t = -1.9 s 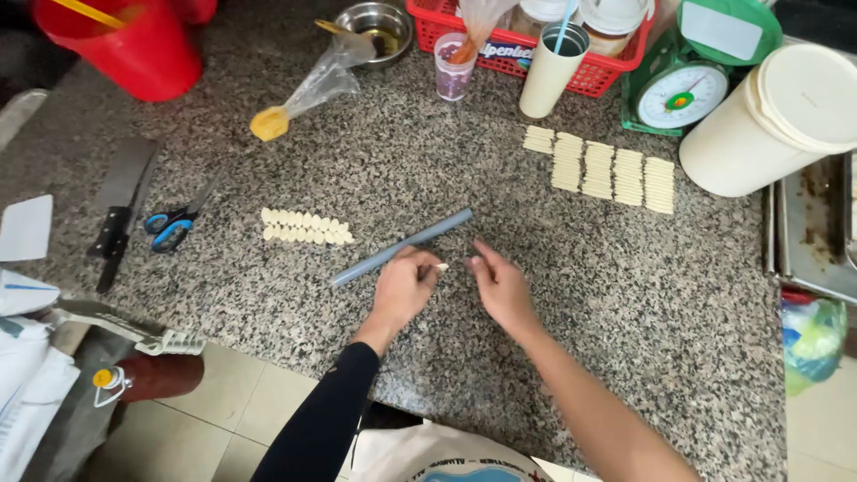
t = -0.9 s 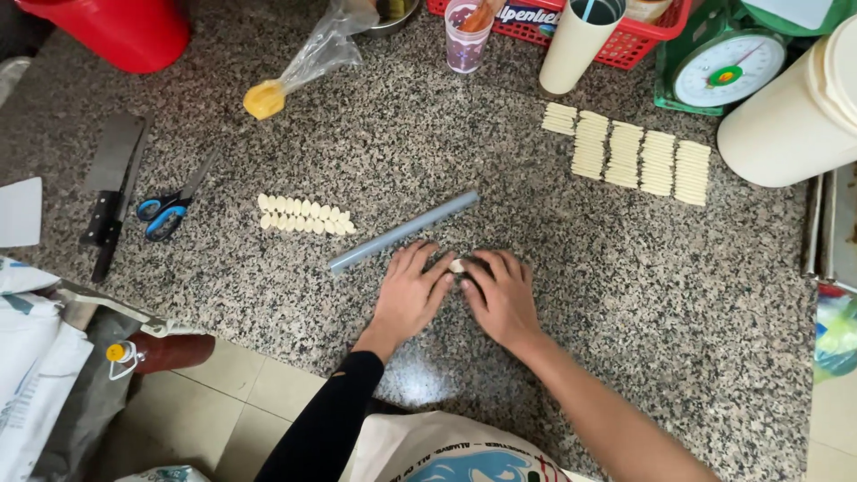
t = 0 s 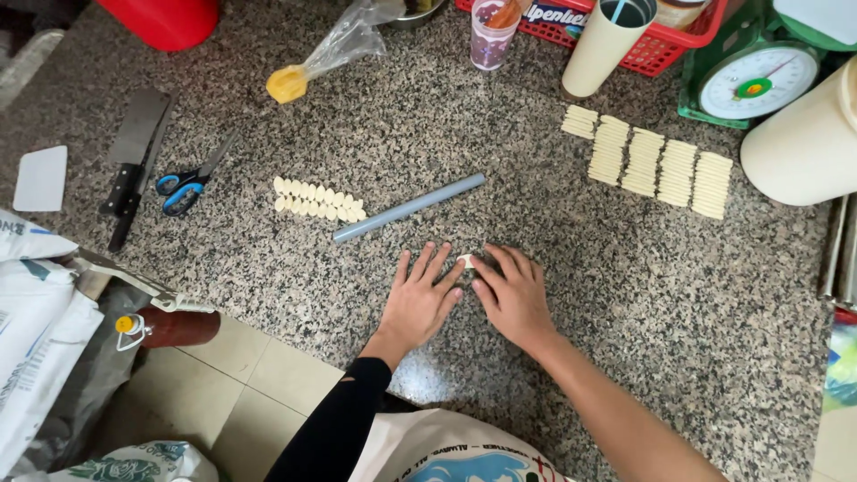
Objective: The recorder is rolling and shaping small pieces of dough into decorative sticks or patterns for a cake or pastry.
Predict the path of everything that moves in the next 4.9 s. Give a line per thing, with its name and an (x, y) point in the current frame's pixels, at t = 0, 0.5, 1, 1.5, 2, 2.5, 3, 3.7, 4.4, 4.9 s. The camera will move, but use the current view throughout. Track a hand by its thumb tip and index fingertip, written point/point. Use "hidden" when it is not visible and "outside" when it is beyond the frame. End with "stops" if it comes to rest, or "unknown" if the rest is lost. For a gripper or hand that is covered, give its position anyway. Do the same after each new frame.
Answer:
gray-blue rolling pin: (410, 208) (423, 226) (487, 255) (479, 239) (483, 239) (481, 248) (473, 257) (438, 248) (413, 220) (413, 220)
left hand: (458, 294)/(461, 261) (400, 255)/(401, 226) (456, 274)/(455, 241) (459, 244)/(457, 211) (461, 232)/(446, 195) (448, 266)/(450, 234) (450, 249)/(446, 216) (410, 271)/(420, 238) (459, 279)/(459, 250) (457, 287)/(463, 249)
right hand: (476, 283)/(474, 259) (490, 255)/(496, 224) (492, 266)/(493, 237) (490, 237)/(490, 210) (500, 208)/(507, 184) (493, 262)/(498, 246) (495, 241)/(498, 213) (494, 281)/(493, 260) (481, 278)/(479, 248) (476, 283)/(474, 255)

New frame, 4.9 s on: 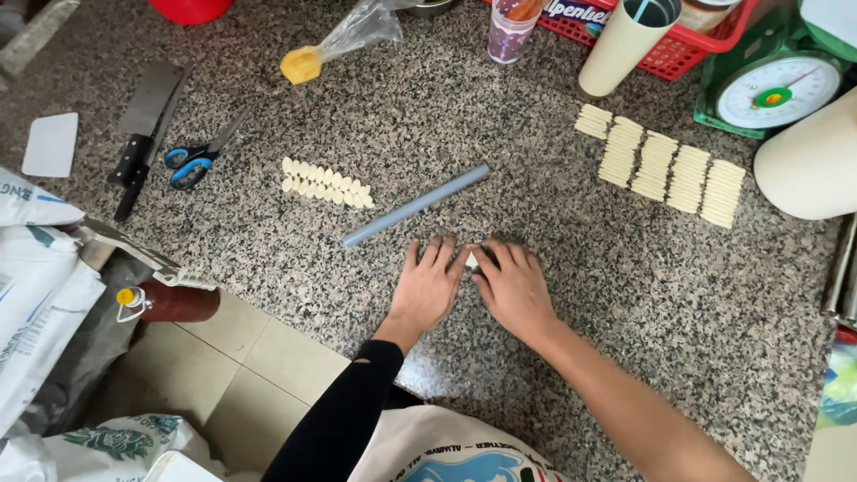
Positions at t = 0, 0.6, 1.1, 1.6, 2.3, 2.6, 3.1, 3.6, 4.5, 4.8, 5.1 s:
small pale dough piece: (471, 260) (471, 262) (472, 255) (473, 258) (473, 257) (474, 262) (473, 269) (473, 268) (470, 273) (476, 289) (488, 285)
left hand: (457, 280)/(465, 242) (462, 285)/(462, 252) (466, 288)/(462, 253) (469, 291)/(464, 258) (468, 295)/(465, 260) (468, 294)/(465, 260) (469, 296)/(464, 266) (469, 303)/(464, 271) (462, 281)/(463, 270) (466, 295)/(473, 277) (478, 315)/(474, 278)
right hand: (476, 277)/(476, 249) (476, 285)/(475, 256) (477, 286)/(477, 261) (478, 288)/(478, 264) (479, 292)/(480, 265) (481, 290)/(480, 266) (482, 290)/(481, 265) (479, 300)/(478, 275) (478, 278)/(483, 268) (491, 295)/(493, 276) (483, 316)/(485, 283)

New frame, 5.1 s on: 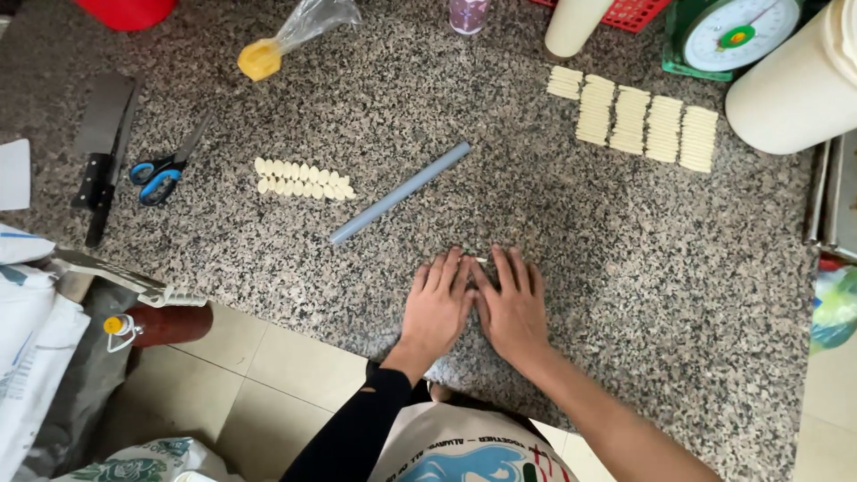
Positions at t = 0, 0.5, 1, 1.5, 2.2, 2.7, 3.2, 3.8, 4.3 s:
left hand: (471, 291)/(463, 255) (462, 285)/(459, 250) (471, 295)/(466, 257) (469, 293)/(467, 257) (457, 258)/(454, 224) (478, 275)/(471, 240) (461, 269)/(460, 235) (475, 270)/(469, 234) (461, 259)/(458, 226)
right hand: (477, 291)/(474, 259) (479, 284)/(476, 250) (477, 297)/(475, 260) (485, 294)/(486, 258) (481, 265)/(488, 233) (479, 279)/(483, 243) (483, 274)/(489, 240) (478, 273)/(486, 239) (485, 270)/(492, 236)

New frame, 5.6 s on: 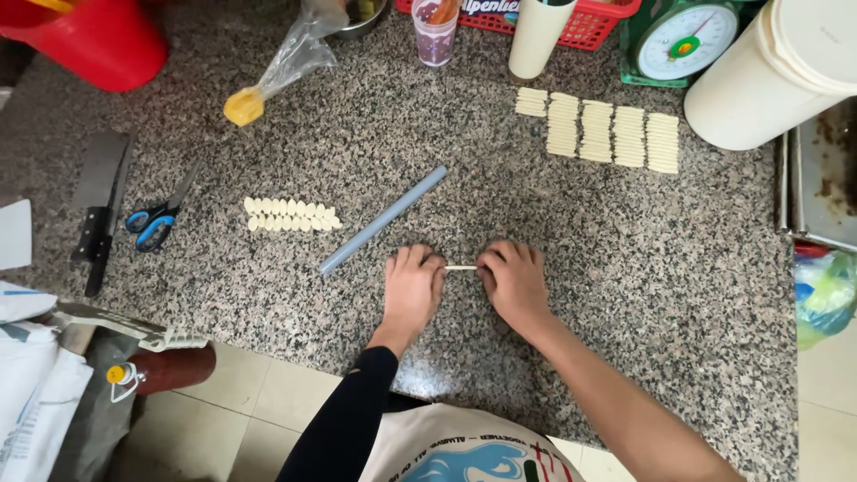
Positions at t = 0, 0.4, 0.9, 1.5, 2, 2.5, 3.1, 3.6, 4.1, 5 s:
small pale dough piece: (461, 268) (482, 234) (528, 138) (533, 111) (533, 112) stops
left hand: (441, 271)/(442, 266) (461, 238)/(462, 232) (507, 138)/(509, 133) (511, 112)/(515, 105) (515, 113)/(517, 103) (504, 120)/(510, 111) (428, 208)/(423, 169) (236, 225)/(238, 206) (253, 219)/(261, 190) (253, 222)/(259, 220)
right hand: (481, 271)/(482, 265) (505, 240)/(508, 232) (552, 144)/(554, 139) (552, 113)/(555, 107) (553, 114)/(558, 107) (557, 138)/(556, 121) (462, 148)/(427, 157) (295, 205)/(300, 196) (261, 253)/(256, 224) (260, 240)/(254, 218)

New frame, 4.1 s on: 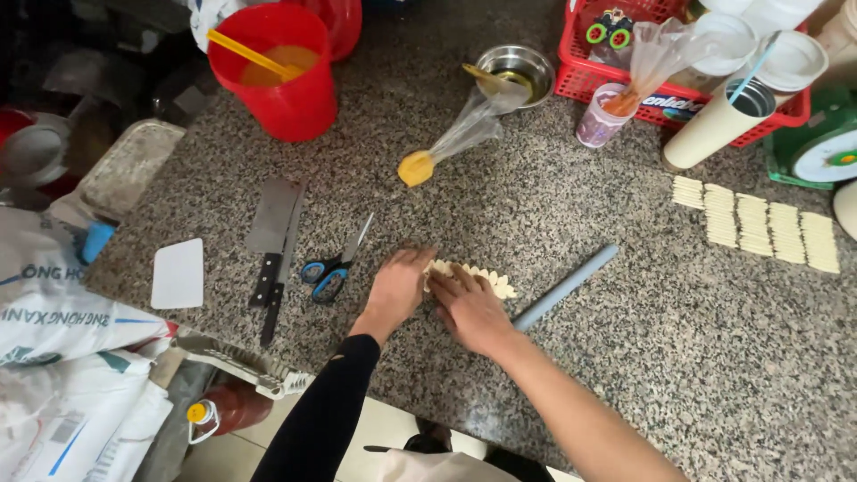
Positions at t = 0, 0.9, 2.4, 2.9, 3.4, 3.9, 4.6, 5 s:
small pale dough piece: (427, 284) (431, 281) (637, 320) (611, 336) stops
left hand: (422, 276)/(433, 248) (424, 280)/(424, 276) (636, 325)/(634, 301) (605, 332)/(607, 318) (601, 331)/(592, 313) (607, 358)/(600, 327) (612, 357)/(606, 322) (609, 362)/(602, 328)
right hand: (439, 312)/(431, 282) (443, 300)/(435, 277) (650, 319)/(636, 317) (657, 331)/(648, 319) (623, 361)/(618, 329) (632, 357)/(623, 326) (623, 356)/(615, 326) (628, 358)/(618, 334)

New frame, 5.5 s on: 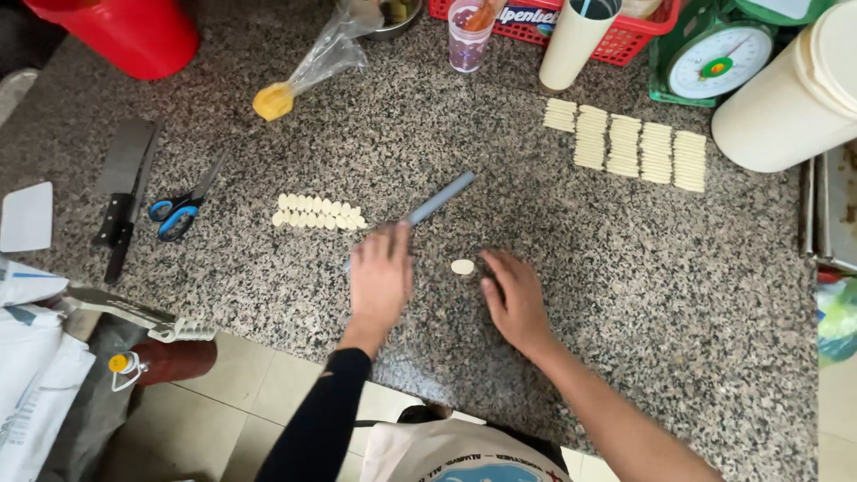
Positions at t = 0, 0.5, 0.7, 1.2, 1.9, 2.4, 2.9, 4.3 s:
gray-blue rolling pin: (408, 221) (467, 266) (466, 265) (462, 252) (460, 256) (457, 260) (458, 277) (402, 222)
left hand: (403, 255)/(396, 222) (418, 293)/(445, 250) (443, 275)/(442, 241) (446, 235)/(435, 203) (436, 267)/(441, 235) (441, 236)/(438, 202) (445, 280)/(442, 245) (456, 285)/(460, 251)
right hand: (484, 279)/(483, 253) (492, 272)/(491, 258) (488, 265)/(494, 239) (482, 230)/(486, 202) (482, 267)/(486, 248) (483, 234)/(490, 207) (486, 272)/(490, 240) (475, 277)/(472, 254)

